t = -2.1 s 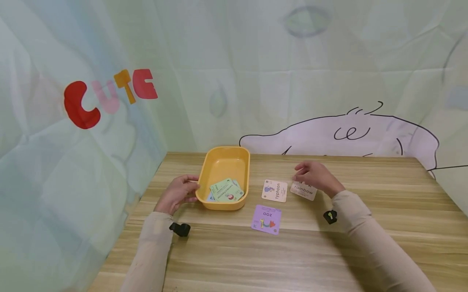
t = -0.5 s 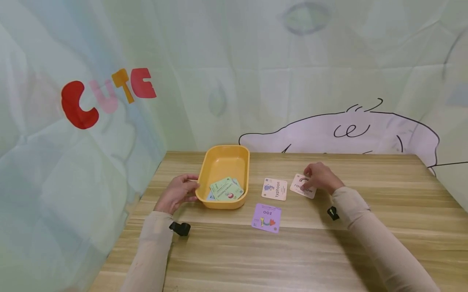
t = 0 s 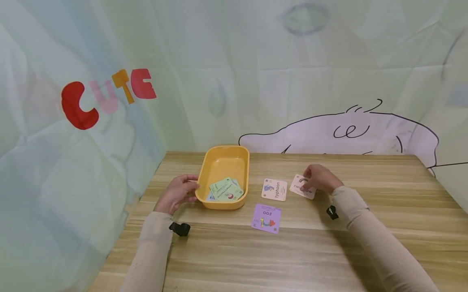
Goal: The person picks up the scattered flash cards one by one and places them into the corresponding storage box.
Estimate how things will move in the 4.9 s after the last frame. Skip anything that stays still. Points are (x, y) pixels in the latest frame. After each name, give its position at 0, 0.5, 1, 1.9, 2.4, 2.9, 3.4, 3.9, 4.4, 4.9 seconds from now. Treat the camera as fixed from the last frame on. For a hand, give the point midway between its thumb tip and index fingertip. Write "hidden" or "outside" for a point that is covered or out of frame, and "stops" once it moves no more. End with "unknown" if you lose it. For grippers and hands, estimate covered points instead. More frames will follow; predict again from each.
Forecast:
right hand: (292, 182) (293, 182) (295, 181) (297, 182) (297, 180) (297, 179) (299, 178) (299, 177) (297, 175) (294, 173)

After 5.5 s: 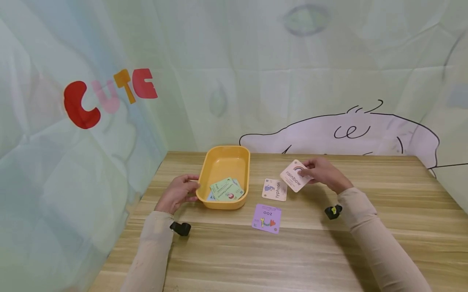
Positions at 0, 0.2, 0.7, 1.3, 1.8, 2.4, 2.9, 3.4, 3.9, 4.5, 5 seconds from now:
pale pink rainbow flash card: (296, 176) (294, 175) (288, 175) (282, 173) (276, 171) (268, 170) (264, 170) (257, 169) (249, 170) (242, 171) (236, 174)
right hand: (289, 171) (287, 171) (280, 170) (275, 168) (270, 166) (262, 164) (257, 164) (250, 164) (242, 166) (235, 168) (231, 170)

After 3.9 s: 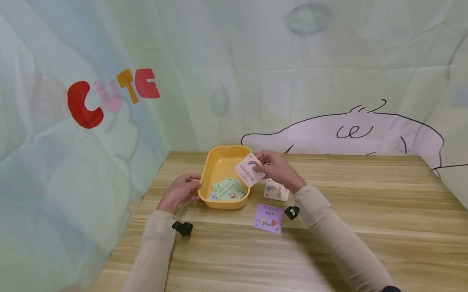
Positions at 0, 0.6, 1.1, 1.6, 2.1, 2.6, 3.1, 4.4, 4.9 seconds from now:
pale pink rainbow flash card: (251, 170) (244, 171) (238, 173) (235, 175) (230, 178) (232, 177) (233, 191) stops
right hand: (244, 165) (237, 167) (233, 170) (229, 172) (225, 174) (225, 174) (226, 176) (238, 173) (250, 184)

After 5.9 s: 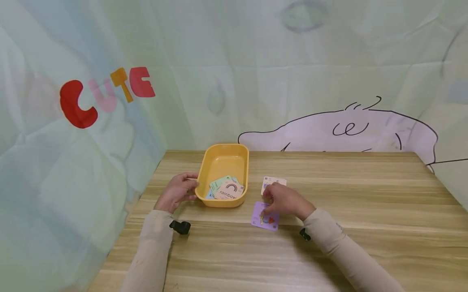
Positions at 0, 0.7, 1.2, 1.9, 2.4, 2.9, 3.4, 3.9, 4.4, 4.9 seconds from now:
purple zoo flash card: (265, 216) (266, 216) (266, 216) (268, 215) (267, 213) (267, 212) (268, 213) (268, 212) (264, 203) (256, 192)
right hand: (255, 206) (256, 213) (258, 210) (258, 208) (258, 209) (257, 208) (259, 208) (259, 207) (257, 199) (250, 190)

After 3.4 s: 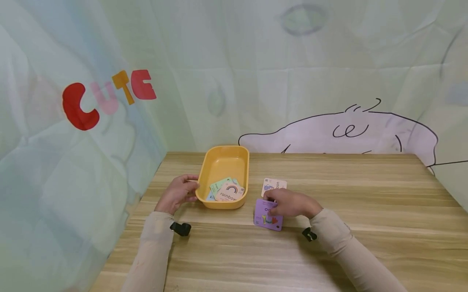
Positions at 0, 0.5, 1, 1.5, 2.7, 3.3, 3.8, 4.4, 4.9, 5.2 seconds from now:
purple zoo flash card: (268, 214) (268, 213) (264, 204) (257, 194) (249, 178) (244, 176) (240, 176) (237, 176) stops
right hand: (259, 210) (260, 209) (258, 201) (250, 191) (241, 175) (235, 173) (233, 174) (230, 174) (226, 174) (226, 173)

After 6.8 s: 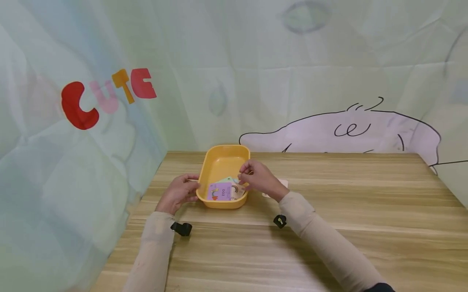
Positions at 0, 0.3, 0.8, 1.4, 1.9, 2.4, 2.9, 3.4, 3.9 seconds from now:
right hand: (231, 174) (234, 176) (244, 178) (253, 181) (258, 183) (261, 186) stops

